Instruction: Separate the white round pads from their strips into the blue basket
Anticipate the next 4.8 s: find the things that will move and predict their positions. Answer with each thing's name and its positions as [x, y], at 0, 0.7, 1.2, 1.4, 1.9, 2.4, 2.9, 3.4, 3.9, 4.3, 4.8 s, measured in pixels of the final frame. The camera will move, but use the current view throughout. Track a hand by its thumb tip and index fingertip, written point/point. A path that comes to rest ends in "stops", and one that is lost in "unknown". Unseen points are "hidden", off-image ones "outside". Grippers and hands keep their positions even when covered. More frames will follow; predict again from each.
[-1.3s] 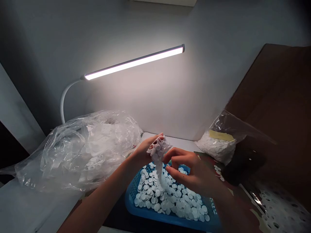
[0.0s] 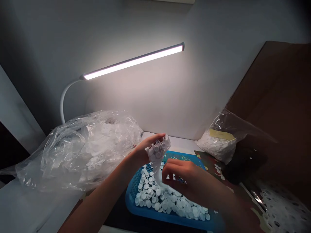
white perforated pad strip: [158, 160] [161, 163] [162, 161] [162, 165] [161, 165] [159, 164] [157, 163] [157, 162] [157, 155] [151, 155] [153, 164]
right hand: [169, 181]/[168, 186] [170, 161]/[171, 164] [169, 167]/[168, 167] [168, 163]/[167, 164] [168, 160]/[167, 163] [168, 181]/[167, 185] [171, 157]/[170, 151] [171, 156]/[170, 156] [169, 161]/[168, 164] [169, 164]/[166, 160] [170, 158]/[167, 158]

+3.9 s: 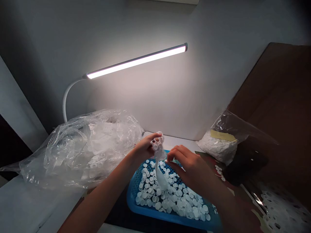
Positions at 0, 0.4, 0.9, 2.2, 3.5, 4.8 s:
white perforated pad strip: [158, 155] [153, 154] [155, 163] [155, 157] [157, 160] [156, 168]
left hand: [162, 134]/[155, 140] [161, 134]/[157, 140] [165, 152]/[163, 150] [162, 137]/[159, 137] [164, 140]/[158, 143] [168, 146]/[164, 153]
right hand: [170, 161]/[170, 164] [170, 164]/[167, 160] [172, 158]/[169, 158] [157, 203]/[163, 215] [172, 161]/[163, 166] [166, 158]/[165, 165]

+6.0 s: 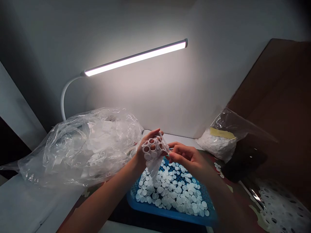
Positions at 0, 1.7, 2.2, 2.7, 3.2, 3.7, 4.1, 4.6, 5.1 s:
left hand: [160, 134]/[162, 134] [155, 132]/[155, 128] [163, 131]/[159, 142] [160, 130]/[161, 136] [156, 128]/[156, 135] [158, 129]/[155, 141] [153, 128]/[150, 137] [152, 126]/[149, 140] [149, 128]/[149, 137]
right hand: [171, 154]/[172, 165] [172, 164]/[180, 168] [168, 150]/[168, 153] [169, 153]/[169, 153] [173, 162]/[178, 162] [163, 153]/[167, 158] [163, 162]/[168, 169] [161, 159]/[162, 165] [160, 169]/[162, 176]

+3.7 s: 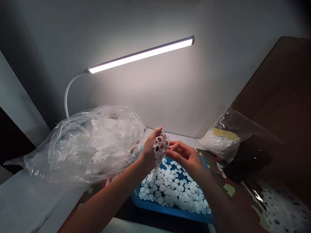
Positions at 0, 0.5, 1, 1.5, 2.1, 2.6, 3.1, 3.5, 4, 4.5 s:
white perforated pad strip: [159, 152] [157, 151] [154, 149] [155, 152] [157, 152] [152, 149] [155, 148] stops
white round pad: hidden hidden hidden [162, 167] [170, 175] [171, 184] [169, 163] [172, 161] [182, 156] [181, 156]
left hand: [162, 128]/[159, 140] [156, 126]/[154, 135] [156, 125]/[153, 138] [153, 126]/[152, 135] [153, 128]/[152, 134] [154, 124]/[151, 133] [155, 124]/[152, 136] [157, 123]/[154, 135] [156, 126]/[155, 136] unknown
right hand: [168, 152]/[171, 156] [168, 161]/[172, 168] [165, 157]/[167, 163] [164, 167]/[166, 175] [173, 181]/[177, 187] [172, 189]/[173, 191] [173, 167]/[174, 170] [176, 164]/[178, 169] [183, 158]/[188, 162] [182, 156]/[183, 155]

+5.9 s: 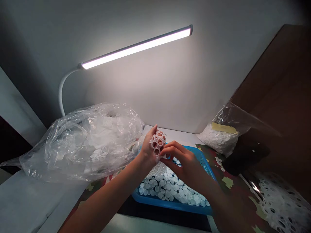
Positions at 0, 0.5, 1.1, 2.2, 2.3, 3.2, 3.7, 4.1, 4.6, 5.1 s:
white perforated pad strip: [157, 149] [157, 150] [150, 147] [156, 145] [156, 147] [155, 147] [156, 151] [167, 157] [177, 154] [180, 160]
left hand: [159, 124]/[154, 138] [155, 124]/[152, 136] [146, 120]/[145, 130] [156, 121]/[156, 132] [155, 121]/[154, 132] [162, 121]/[159, 131] [174, 134]/[166, 138] [172, 130]/[167, 133] [173, 138]/[179, 143] [186, 143]/[179, 155]
right hand: [163, 160]/[160, 158] [168, 163]/[161, 169] [160, 168]/[158, 176] [164, 155]/[162, 151] [164, 157]/[163, 158] [172, 157]/[173, 154] [174, 150]/[171, 141] [180, 155]/[179, 151] [185, 148]/[181, 141] [190, 141]/[188, 137]

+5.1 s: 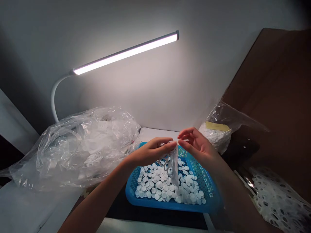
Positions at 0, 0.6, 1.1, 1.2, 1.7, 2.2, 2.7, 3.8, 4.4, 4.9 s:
white perforated pad strip: [172, 160] [161, 166] [158, 164] [160, 162] [152, 158] [156, 159] [158, 162] [158, 148] [160, 144] [155, 145]
left hand: [177, 143]/[171, 156] [173, 140]/[169, 150] [172, 140]/[170, 150] [173, 141]/[170, 152] [168, 137]/[160, 143] [168, 139]/[158, 142] [173, 140]/[165, 146] [169, 133]/[161, 137] [169, 135]/[162, 132] [160, 128]/[154, 127]
right hand: [181, 142]/[179, 137] [178, 153]/[175, 152] [174, 153]/[171, 149] [174, 152]/[173, 152] [170, 155]/[167, 158] [175, 159]/[166, 163] [179, 155]/[175, 157] [175, 147]/[175, 147] [173, 150]/[170, 150] [176, 160]/[173, 163]

